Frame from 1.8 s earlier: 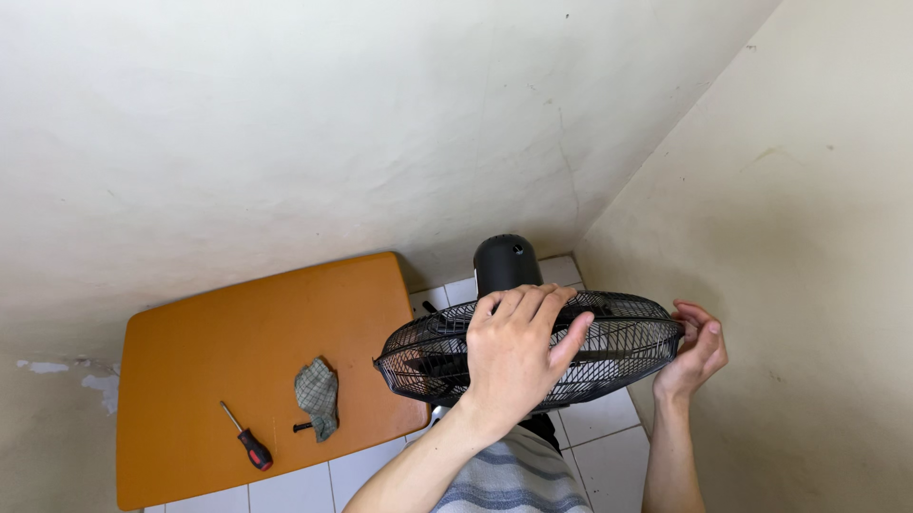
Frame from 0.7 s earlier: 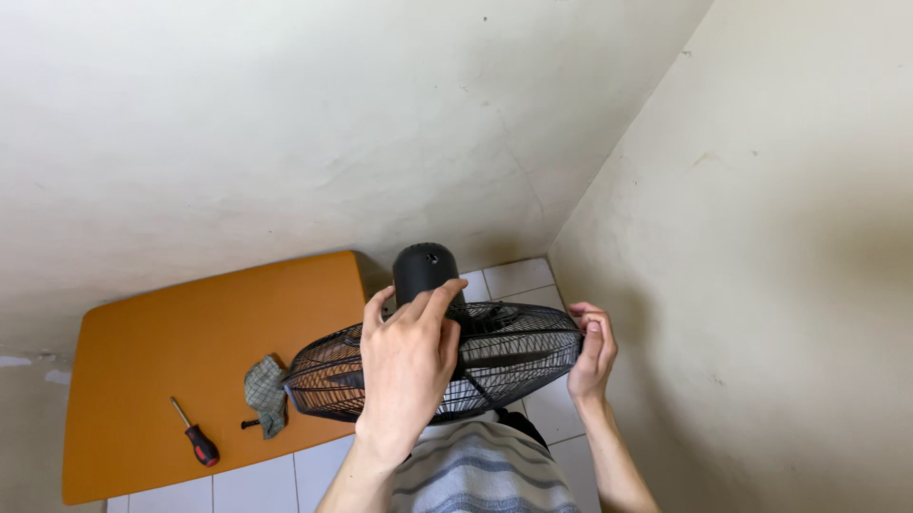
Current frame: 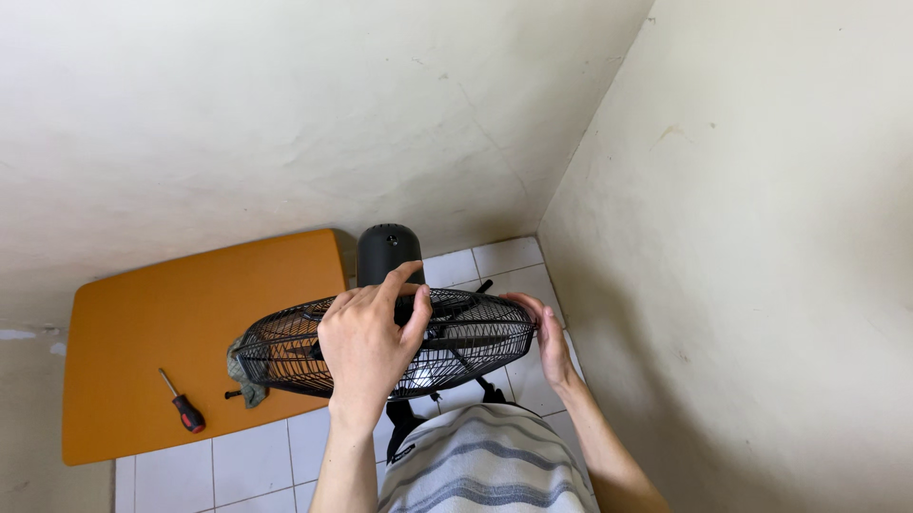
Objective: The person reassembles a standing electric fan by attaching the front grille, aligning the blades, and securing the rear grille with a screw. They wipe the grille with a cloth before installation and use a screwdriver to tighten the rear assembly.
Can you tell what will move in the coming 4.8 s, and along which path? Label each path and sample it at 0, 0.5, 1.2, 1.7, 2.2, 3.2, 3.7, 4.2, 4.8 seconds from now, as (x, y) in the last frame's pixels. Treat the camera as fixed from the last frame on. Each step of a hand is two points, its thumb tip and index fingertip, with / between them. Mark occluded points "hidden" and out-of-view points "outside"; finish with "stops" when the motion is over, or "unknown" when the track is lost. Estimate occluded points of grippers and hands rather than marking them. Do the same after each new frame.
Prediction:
black standing fan: (417, 346) (411, 348) (355, 343) (352, 343) (361, 333) (437, 346) (438, 308) (417, 301) (411, 293)
left hand: (423, 286)/(413, 267) (409, 283)/(398, 266) (316, 323)/(307, 301) (308, 324)/(310, 306) (325, 338)/(325, 317) (326, 418)/(306, 370) (448, 394)/(448, 356) (439, 387)/(451, 338) (435, 385)/(449, 343)
right hand: (548, 309)/(510, 296) (500, 338)/(500, 292) (450, 323)/(471, 292) (423, 325)/(438, 303) (432, 342)/(450, 313) (544, 372)/(529, 331) (521, 367)/(515, 343) (509, 361)/(505, 346) (494, 353)/(486, 352)

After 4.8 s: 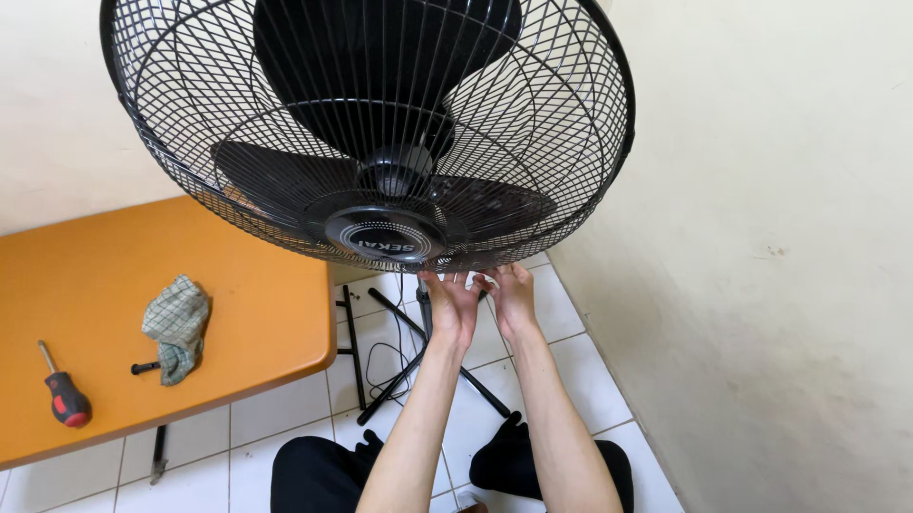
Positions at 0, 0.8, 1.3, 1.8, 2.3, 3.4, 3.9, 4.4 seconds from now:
black standing fan: (388, 150) (373, 148) (378, 158) (374, 164) (387, 149) (389, 168) (398, 180) (412, 167)
left hand: (419, 276)/(438, 245) (409, 277)/(436, 250) (412, 275)/(450, 252) (408, 276)/(446, 263) (419, 282)/(340, 269) unknown
right hand: (500, 255)/(489, 257) (548, 242)/(518, 230) (558, 223)/(527, 197) (565, 216)/(528, 185) (573, 210)/(531, 175) (556, 207)/(518, 182) (547, 205)/(512, 186) (540, 233)/(511, 214)

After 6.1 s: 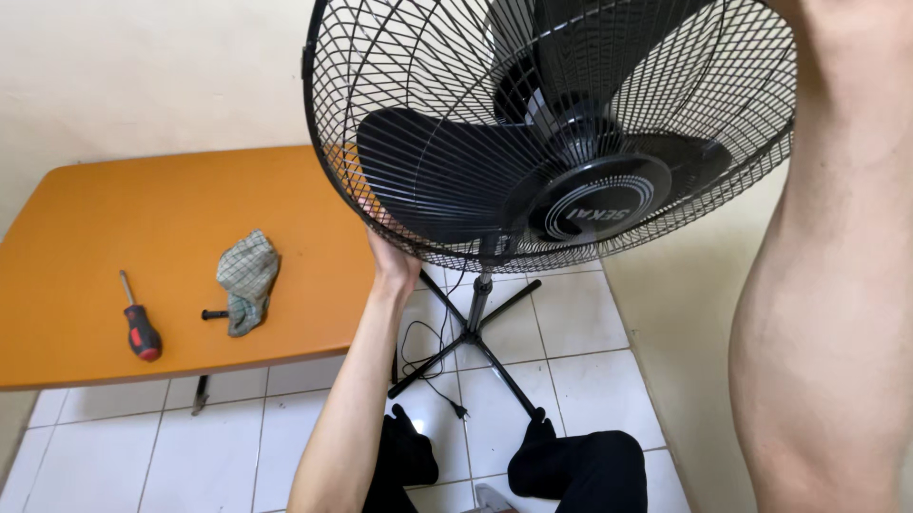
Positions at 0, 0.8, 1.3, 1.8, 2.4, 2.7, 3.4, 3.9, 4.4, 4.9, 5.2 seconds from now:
black standing fan: (564, 135) (579, 152) (545, 137) (583, 128) (575, 167) (573, 178) (585, 193) (574, 211) (544, 202) (525, 143) (539, 152)
left hand: (364, 205)/(408, 187) (404, 223)/(441, 200) (340, 210)/(375, 169) outside (536, 23)/outside (522, 37)/outside (480, 61)/outside (603, 38)/outside (368, 117)/(307, 53) (360, 226)/(375, 212) (345, 227)/(359, 203)

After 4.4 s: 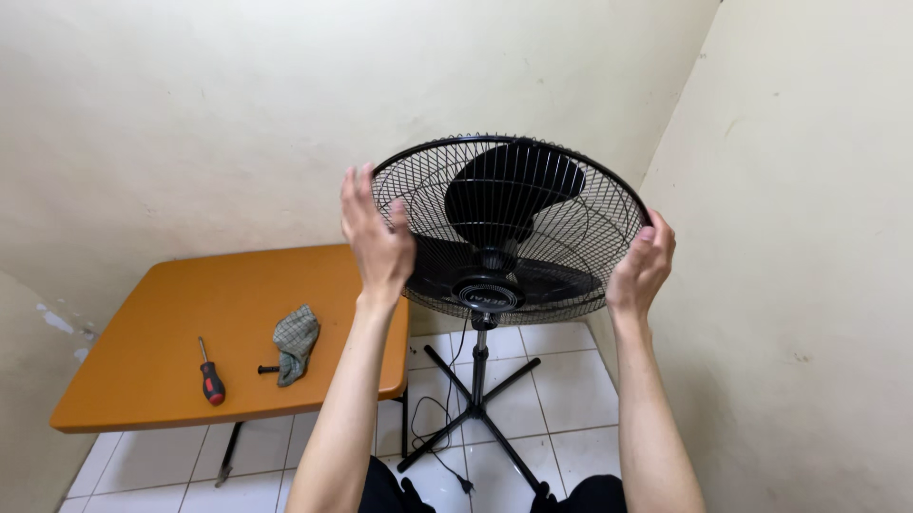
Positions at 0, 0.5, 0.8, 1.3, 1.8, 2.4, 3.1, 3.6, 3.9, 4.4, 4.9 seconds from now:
black standing fan: (496, 249) (501, 223) (509, 228) (509, 236) (506, 231) (499, 237) (509, 221) (519, 219) (514, 218) (519, 212) (519, 212)
left hand: (398, 204)/(368, 175) (389, 276)/(399, 273) (379, 275)/(388, 265) (460, 192)/(404, 139) (457, 201)/(407, 155) (442, 202)/(396, 164) (449, 184)/(412, 153) unknown
right hand: (651, 236)/(646, 216) (614, 283)/(581, 274) (624, 291)/(600, 280) (595, 199)/(651, 157) (571, 213)/(635, 165) (572, 223)/(644, 172) (587, 206)/(656, 159) (592, 194)/(656, 151) (587, 196)/(651, 153) (550, 195)/(593, 163) (320, 333)/(320, 302)

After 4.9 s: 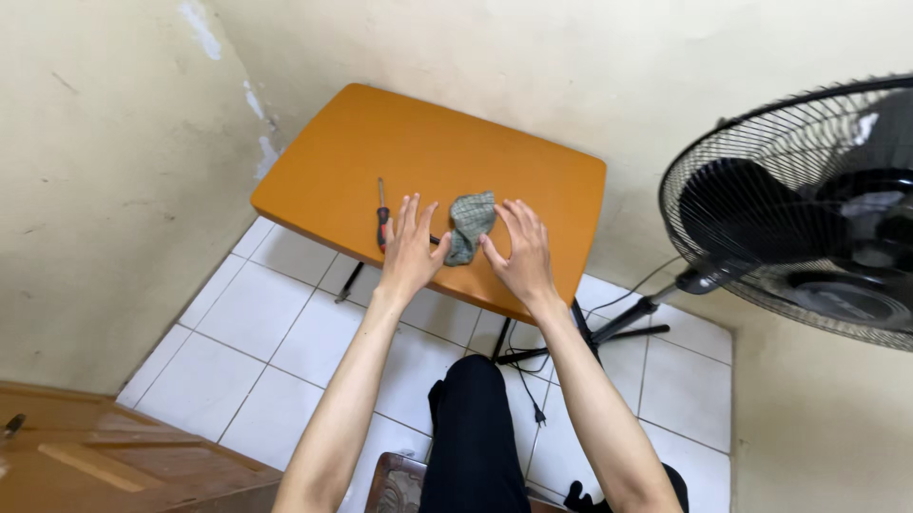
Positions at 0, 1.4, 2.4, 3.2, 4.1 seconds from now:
small black knob pin: (435, 239) (505, 180) outside outside outside
left hand: (450, 237)/(433, 202) (491, 172)/(494, 174) outside outside outside
right hand: (485, 238)/(500, 206) (511, 180)/(514, 170) outside outside outside

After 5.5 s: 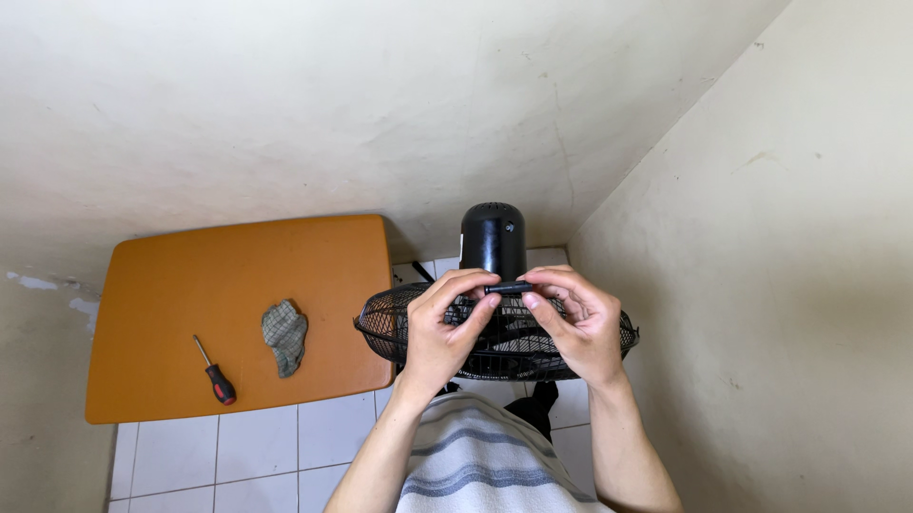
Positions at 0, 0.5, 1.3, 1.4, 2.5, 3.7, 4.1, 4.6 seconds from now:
black standing fan: (499, 323) (499, 323) (499, 323) (499, 323) (530, 334) (521, 354) stops
small black knob pin: (508, 288) (505, 288) (508, 295) (511, 295) (577, 261) (550, 235) (551, 247) (550, 254)
left hand: (496, 301)/(491, 277) (496, 300)/(490, 274) (507, 312)/(506, 278) (507, 313)/(508, 273) (531, 308)/(500, 279) (545, 307)/(508, 312) (544, 310)/(506, 311) (541, 311)/(504, 305)
right hand: (529, 300)/(530, 275) (527, 300)/(530, 278) (519, 313)/(523, 295) (519, 313)/(522, 284) (579, 266)/(580, 251) (546, 244)/(540, 226) (552, 253)/(545, 236) (549, 261)/(543, 245)

